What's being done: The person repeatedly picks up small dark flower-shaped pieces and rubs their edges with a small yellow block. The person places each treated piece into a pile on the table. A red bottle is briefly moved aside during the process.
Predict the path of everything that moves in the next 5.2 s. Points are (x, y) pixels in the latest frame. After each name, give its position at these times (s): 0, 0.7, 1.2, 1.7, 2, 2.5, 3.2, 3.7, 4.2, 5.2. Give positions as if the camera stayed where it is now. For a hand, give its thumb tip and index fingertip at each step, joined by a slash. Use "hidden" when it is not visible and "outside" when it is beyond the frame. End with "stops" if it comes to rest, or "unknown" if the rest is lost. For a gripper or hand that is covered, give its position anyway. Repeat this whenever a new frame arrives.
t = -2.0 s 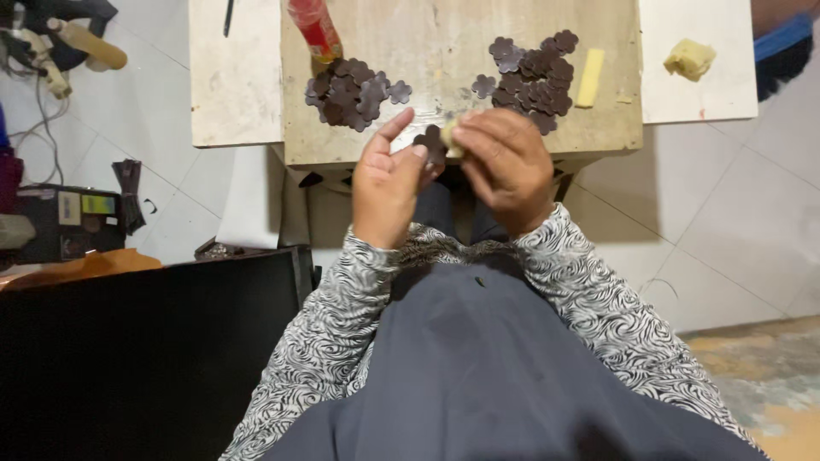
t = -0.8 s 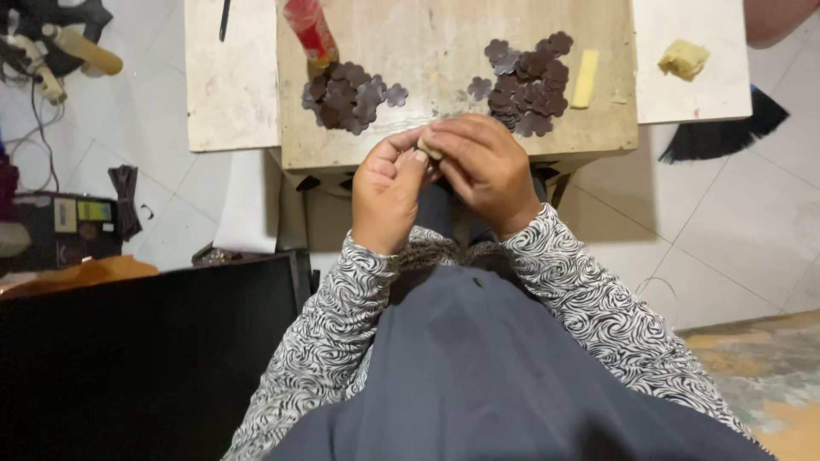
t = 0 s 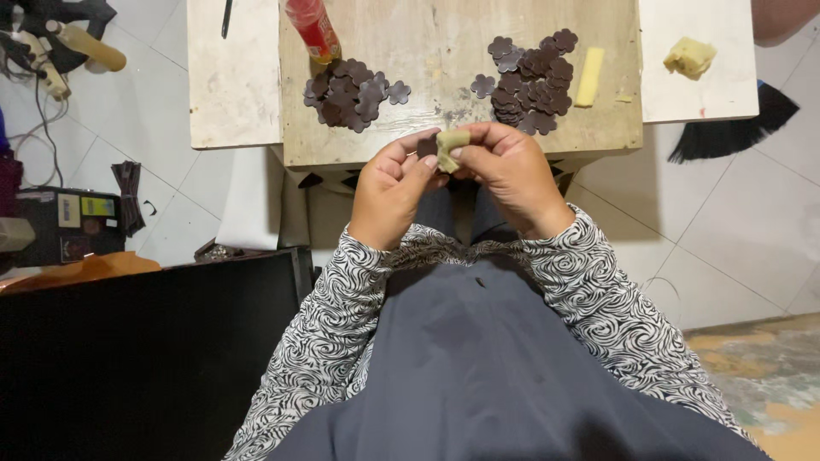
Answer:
small yellow sponge piece: (450, 149) (460, 137) (460, 133) (430, 161) (450, 148) (444, 156) (466, 127) (457, 145) (478, 182) (488, 177)
dark brown flower-shaped piece: (429, 147) (426, 152) (432, 156) (421, 146) (422, 154) (425, 149) (423, 149) (428, 158) (397, 145) hidden
left hand: (431, 159)/(436, 131) (422, 161)/(433, 146) (422, 165)/(435, 150) (412, 160)/(428, 150) (412, 163)/(411, 129) (425, 163)/(434, 145) (410, 164)/(424, 147) (409, 163)/(427, 154) (386, 143)/(394, 142) (492, 80)/(469, 59)
right hand: (461, 148)/(452, 137) (465, 143)/(457, 124) (470, 141)/(462, 122) (443, 173)/(439, 157) (462, 155)/(453, 134) (457, 152)/(446, 142) (478, 140)/(472, 118) (458, 158)/(453, 139) (479, 176)/(477, 166) (484, 170)/(480, 160)

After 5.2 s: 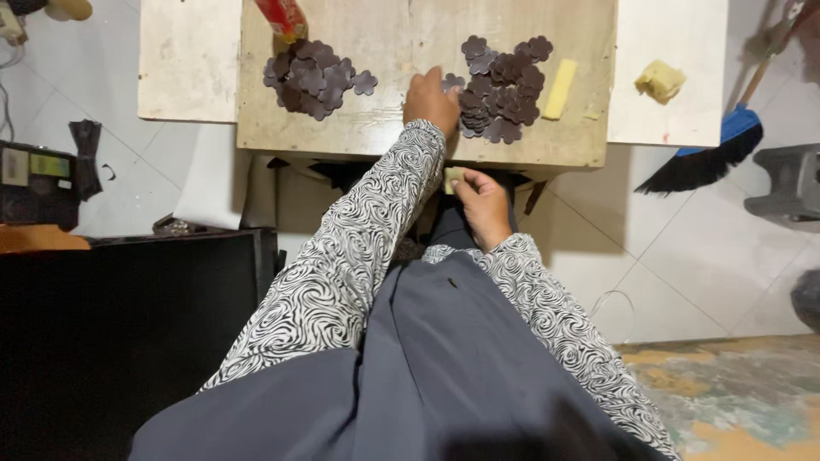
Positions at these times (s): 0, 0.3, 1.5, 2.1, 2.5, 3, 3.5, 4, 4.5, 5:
small yellow sponge piece: (454, 179) (456, 178) (394, 130) (406, 127) (402, 135) (386, 140) (381, 143) (399, 148) (414, 129) (409, 141)
dark brown flower-shaped piece: (452, 85) (454, 84) (370, 141) (349, 144) (354, 144) (357, 143) (361, 137) (349, 157) (367, 145) (364, 154)
left hand: (465, 80)/(444, 55) (464, 83)/(446, 74) (391, 136)/(406, 118) (374, 144)/(391, 119) (371, 142)/(390, 122) (373, 138)/(389, 117) (379, 138)/(396, 123) (379, 155)/(381, 133) (391, 151)/(405, 133) (382, 157)/(398, 137)
right hand: (449, 172)/(447, 161) (449, 170)/(449, 159) (404, 133)/(394, 115) (415, 140)/(402, 121) (410, 146)/(396, 133) (396, 156)/(384, 151) (393, 159)/(384, 154) (412, 156)/(401, 131) (418, 137)/(418, 112) (418, 142)/(404, 123)

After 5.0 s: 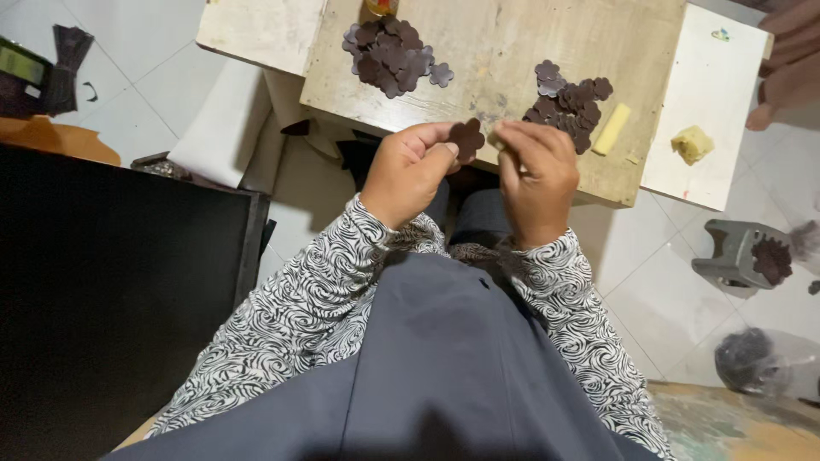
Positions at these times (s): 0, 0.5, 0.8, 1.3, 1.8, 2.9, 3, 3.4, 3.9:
small yellow sponge piece: (496, 138) (497, 132) (476, 140) (487, 136) (487, 154) (460, 158) (487, 151) (466, 175) (481, 160)
left hand: (453, 147)/(471, 132) (455, 152)/(476, 138) (457, 152)/(479, 144) (459, 155)/(483, 140) (454, 144)/(476, 127) (445, 148)/(466, 137) (443, 147)/(463, 134) (451, 163)/(457, 117) (460, 164)/(471, 145)
right hand: (502, 142)/(500, 121) (503, 148)/(499, 122) (485, 153)/(481, 131) (490, 150)/(487, 123) (492, 159)/(492, 138) (478, 167)/(477, 151) (497, 162)/(493, 142) (470, 182)/(465, 160) (486, 167)/(482, 151)

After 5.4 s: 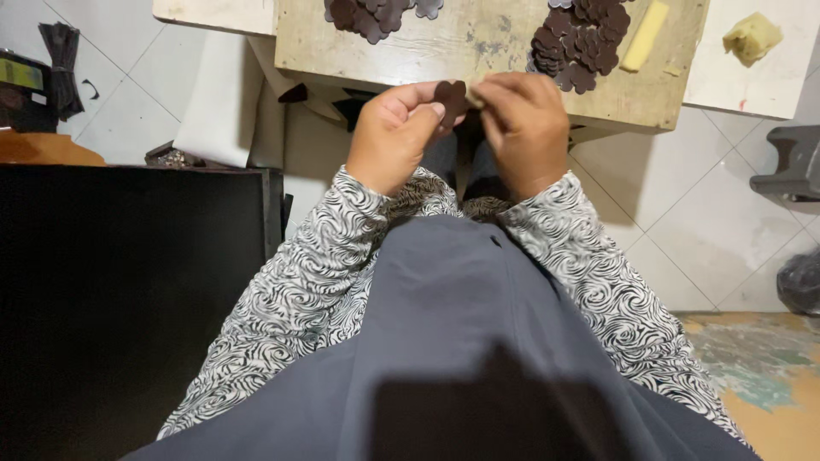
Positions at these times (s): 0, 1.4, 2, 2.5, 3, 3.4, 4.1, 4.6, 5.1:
small yellow sponge piece: (475, 97) (474, 93) (442, 123) (490, 92) (464, 110) (472, 111) (467, 108) (484, 101) (486, 97)
left hand: (440, 105)/(456, 89) (438, 114)/(447, 79) (430, 102)/(446, 86) (432, 103)/(449, 96) (437, 106)/(439, 68) (435, 108)/(430, 73) (430, 112)/(426, 77) (428, 111)/(424, 76) (433, 115)/(431, 78)
right hand: (480, 102)/(475, 82) (488, 107)/(479, 77) (462, 137)/(455, 118) (498, 111)/(504, 76) (479, 126)/(476, 103) (475, 123)/(475, 104) (466, 122)/(466, 107) (488, 112)/(487, 89) (490, 114)/(487, 91)

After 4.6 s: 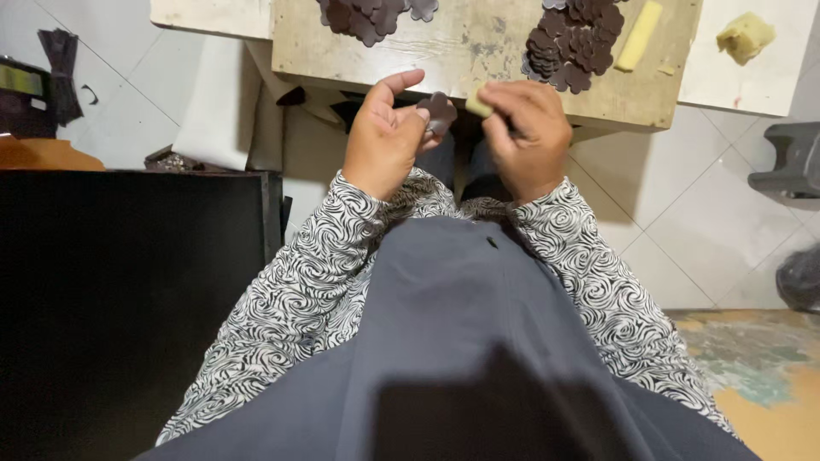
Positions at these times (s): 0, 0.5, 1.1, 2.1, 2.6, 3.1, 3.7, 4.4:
small yellow sponge piece: (479, 102) (482, 99) (453, 118) (468, 109) (465, 113) (468, 112) (450, 112) (433, 121)
left hand: (424, 112)/(420, 78) (430, 117)/(427, 80) (436, 131)/(426, 79) (428, 121)/(445, 120) (431, 122)/(445, 115) (436, 124)/(450, 116) (447, 134)/(463, 132) (442, 142)/(455, 142)
right hand: (484, 113)/(482, 90) (486, 115)/(483, 93) (464, 127)/(464, 103) (478, 114)/(475, 94) (474, 117)/(470, 101) (476, 122)/(475, 102) (465, 133)/(459, 111) (449, 135)/(439, 117)

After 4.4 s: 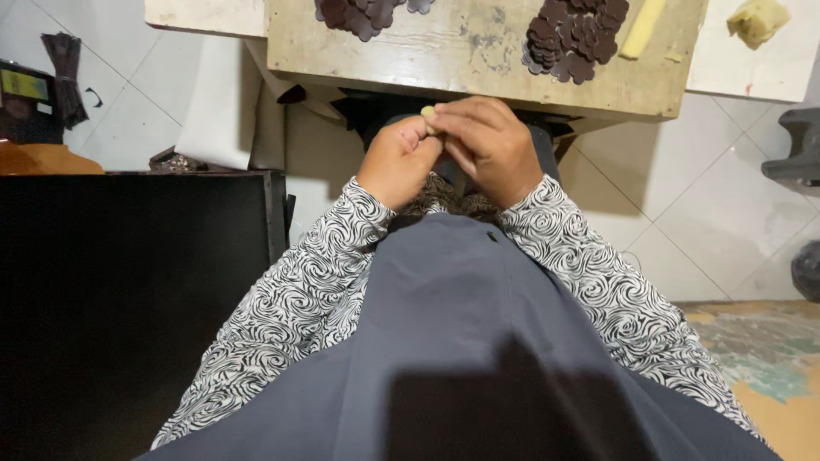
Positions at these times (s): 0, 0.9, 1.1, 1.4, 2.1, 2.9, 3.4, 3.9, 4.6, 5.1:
small yellow sponge piece: (430, 117) (447, 126) (471, 115) (446, 120) (472, 113) (480, 115) (443, 132) (450, 143) (471, 120) (450, 122)
dark brown flower-shaped piece: hidden hidden (460, 136) (458, 136) (454, 135) (446, 124) (445, 115) (445, 118) (444, 122) (446, 143)
left hand: (441, 138)/(455, 137) (453, 138)/(471, 138) (451, 142)/(471, 137) (454, 140)/(471, 135) (444, 143)/(466, 130) (438, 136)/(458, 131) (438, 127)/(458, 123) (441, 144)/(445, 132) (441, 127)/(459, 116) (441, 135)/(458, 126)
right hand: (447, 131)/(437, 112) (475, 141)/(463, 121) (483, 129)/(472, 110) (467, 142)/(455, 126) (485, 125)/(476, 101) (486, 130)/(481, 109) (463, 151)/(458, 133) (464, 146)/(457, 129) (482, 121)/(481, 105) (463, 136)/(463, 119)

